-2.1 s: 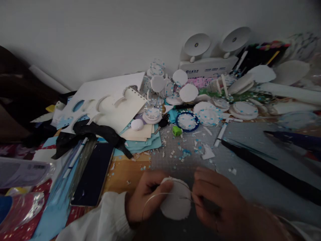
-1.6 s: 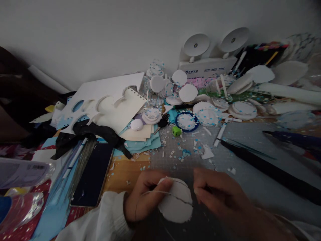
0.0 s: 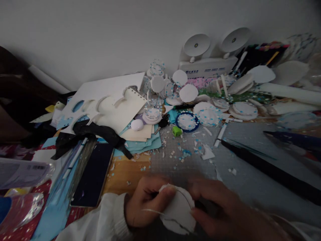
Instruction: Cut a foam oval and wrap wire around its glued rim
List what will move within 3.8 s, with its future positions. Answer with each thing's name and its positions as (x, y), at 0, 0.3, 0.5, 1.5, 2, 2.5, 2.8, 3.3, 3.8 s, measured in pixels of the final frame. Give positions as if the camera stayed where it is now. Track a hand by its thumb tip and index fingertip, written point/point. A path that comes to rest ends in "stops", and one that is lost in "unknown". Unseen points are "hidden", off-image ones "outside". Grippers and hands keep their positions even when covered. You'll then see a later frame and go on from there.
white foam oval: (177, 209) (178, 208) (180, 195) (187, 207) (189, 200) (181, 175) (183, 185) (178, 185) (157, 176)
thin white wire: (186, 197) (186, 196) (188, 181) (174, 183) (175, 177) (181, 160) (183, 166) (203, 153) (224, 148)
left hand: (174, 186)/(167, 211) (175, 189)/(165, 211) (160, 172)/(170, 202) (175, 194)/(160, 221) (174, 180)/(168, 209) (163, 167)/(172, 185) (179, 209)/(183, 165) (182, 214)/(172, 165) (149, 193)/(162, 157)
right hand: (191, 207)/(196, 213) (192, 204)/(200, 211) (190, 187)/(203, 199) (194, 178)/(207, 198) (191, 179)/(206, 198) (189, 169)/(186, 177) (192, 176)/(186, 182) (216, 161)/(212, 177) (236, 143)/(244, 151)

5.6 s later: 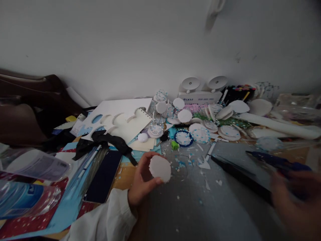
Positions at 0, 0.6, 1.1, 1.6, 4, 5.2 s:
white foam oval: (160, 169) (166, 176) (172, 184) (173, 186) (178, 193) (175, 189)
blue hot glue gun: hidden hidden (244, 168) (237, 187) (246, 199) (248, 211)
left hand: (162, 182)/(158, 157) (169, 198)/(162, 162) (173, 213)/(170, 168) (168, 221)/(173, 171) (176, 232)/(180, 180) (170, 209)/(176, 179)

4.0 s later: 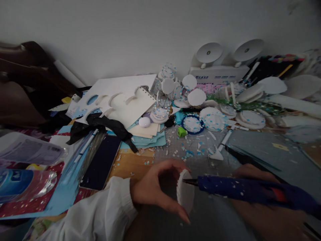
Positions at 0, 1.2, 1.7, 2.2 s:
blue hot glue gun: (256, 191) (256, 203) (256, 204) (257, 200)
left hand: outside/(188, 176) (177, 217)/(183, 174) (180, 227)/(184, 173) (180, 223)/(188, 174)
right hand: (226, 184)/(235, 180) (218, 188)/(232, 196) (224, 193)/(229, 195) (224, 189)/(228, 185)

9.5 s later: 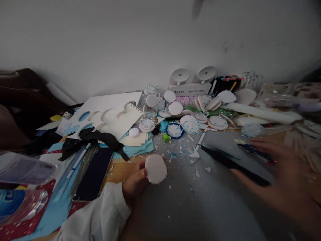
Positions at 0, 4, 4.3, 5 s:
white foam oval: (155, 169) (157, 170) (155, 166) (163, 177)
thin white wire: hidden hidden (193, 155) (183, 159)
left hand: (144, 171)/(161, 160) (145, 171)/(166, 160) (145, 168)/(163, 155) (156, 188)/(171, 164)

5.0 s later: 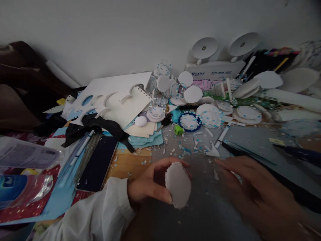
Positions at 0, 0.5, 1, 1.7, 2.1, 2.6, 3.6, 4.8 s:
white foam oval: (178, 185) (187, 208) (192, 208) (192, 205) (188, 198) (185, 200) (184, 188) (184, 183)
thin white wire: (205, 161) (195, 162) (204, 174) (207, 172) (212, 170) (212, 170) (207, 168) hidden
left hand: (169, 202)/(187, 166) (175, 222)/(203, 190) (174, 226)/(204, 191) outside/(205, 186) (183, 232)/(198, 181) (170, 212)/(196, 184) (183, 227)/(189, 168) (185, 226)/(186, 164)

